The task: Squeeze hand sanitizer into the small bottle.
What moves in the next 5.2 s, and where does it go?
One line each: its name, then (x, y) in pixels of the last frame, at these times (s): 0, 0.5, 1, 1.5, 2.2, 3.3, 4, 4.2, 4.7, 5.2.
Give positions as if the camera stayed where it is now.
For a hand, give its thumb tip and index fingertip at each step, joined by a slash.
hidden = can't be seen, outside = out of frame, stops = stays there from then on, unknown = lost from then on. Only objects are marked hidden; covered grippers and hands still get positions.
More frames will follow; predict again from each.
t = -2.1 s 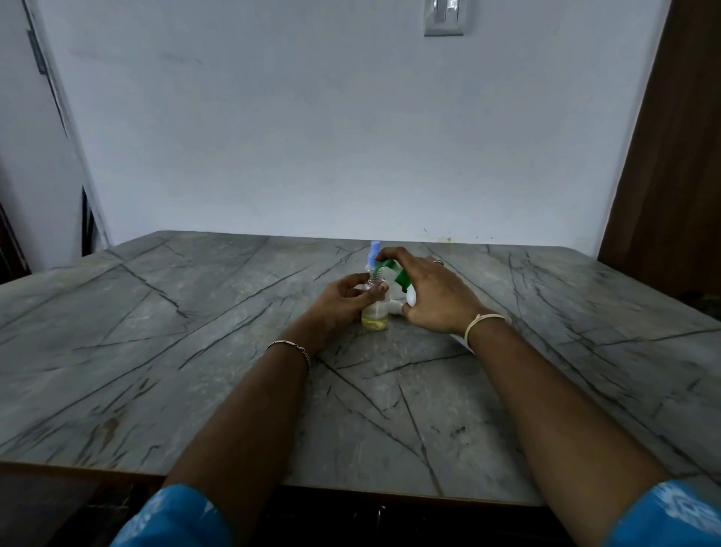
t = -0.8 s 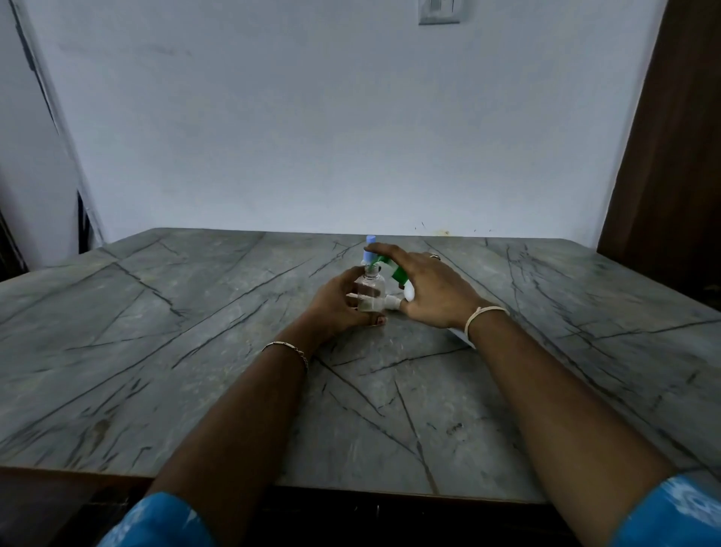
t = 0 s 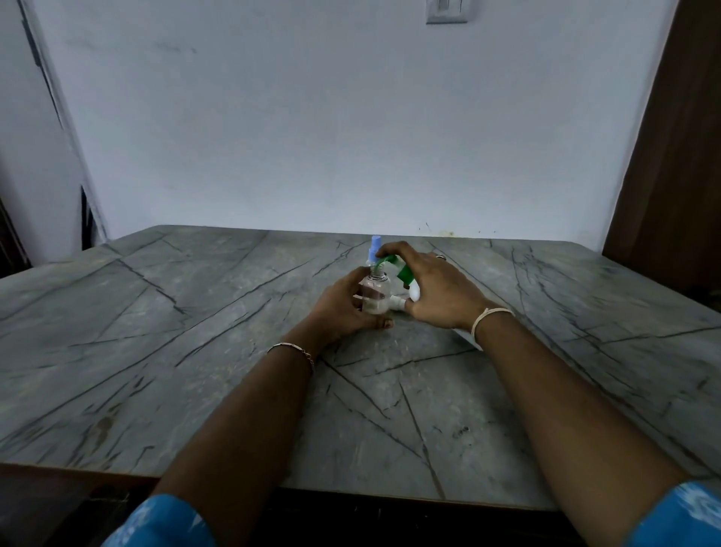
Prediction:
right hand: (389, 303)/(379, 252) (389, 301)/(378, 250) (397, 298)/(381, 251) (395, 299)/(383, 253) (390, 297)/(377, 253) (391, 297)/(375, 248) (388, 302)/(375, 235) (393, 307)/(376, 232) (394, 303)/(382, 246) (393, 304)/(379, 248)

